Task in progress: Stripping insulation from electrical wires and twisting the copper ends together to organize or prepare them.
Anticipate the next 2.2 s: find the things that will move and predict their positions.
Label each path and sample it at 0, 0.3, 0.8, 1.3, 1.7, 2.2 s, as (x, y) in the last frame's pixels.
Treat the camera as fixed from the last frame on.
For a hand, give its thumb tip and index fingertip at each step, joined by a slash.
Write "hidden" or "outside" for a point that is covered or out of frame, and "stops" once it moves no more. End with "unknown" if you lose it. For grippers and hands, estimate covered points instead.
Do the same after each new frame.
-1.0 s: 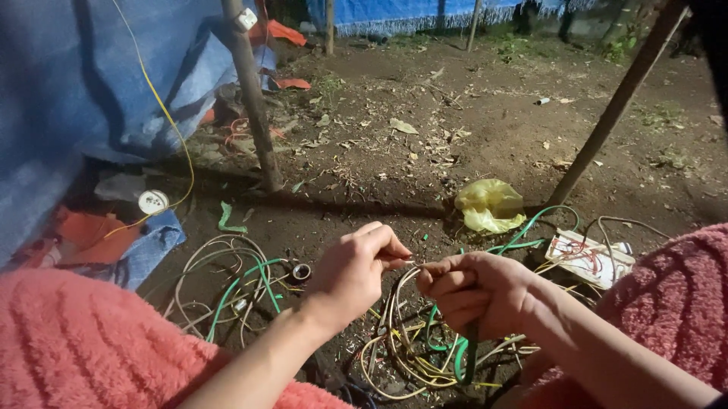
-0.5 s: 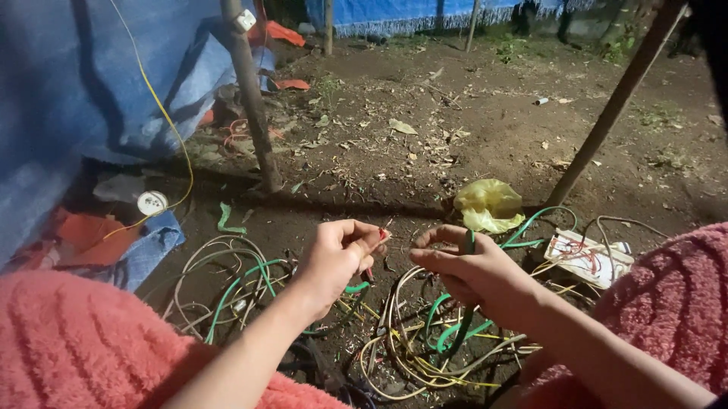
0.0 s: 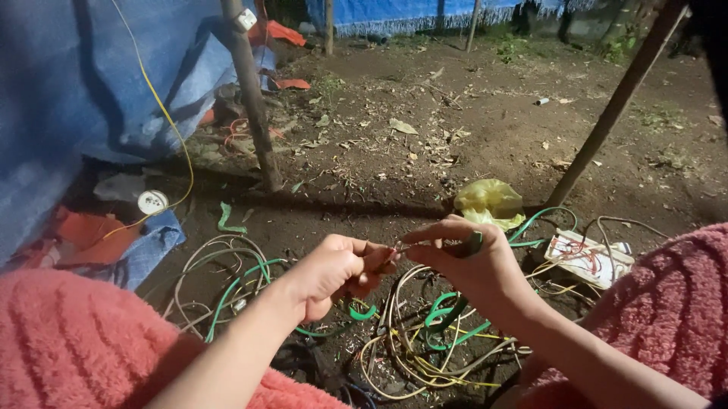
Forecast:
green electrical cable with stripped end: (363, 314) (365, 313) (373, 301) (408, 259) (352, 278) (276, 252)
dark knife with green handle: (458, 304) (459, 306) (453, 312) (458, 326) (456, 322) (459, 339)
left hand: (381, 262)/(389, 259) (384, 271)/(393, 265) (399, 248)/(403, 246) (406, 263)/(410, 256) (349, 234)/(351, 224) (221, 261)/(221, 266)
right hand: (407, 254)/(406, 238) (406, 259)/(407, 252) (426, 242)/(447, 269) (434, 253)/(427, 258) (439, 248)/(422, 255) (433, 267)/(417, 284)

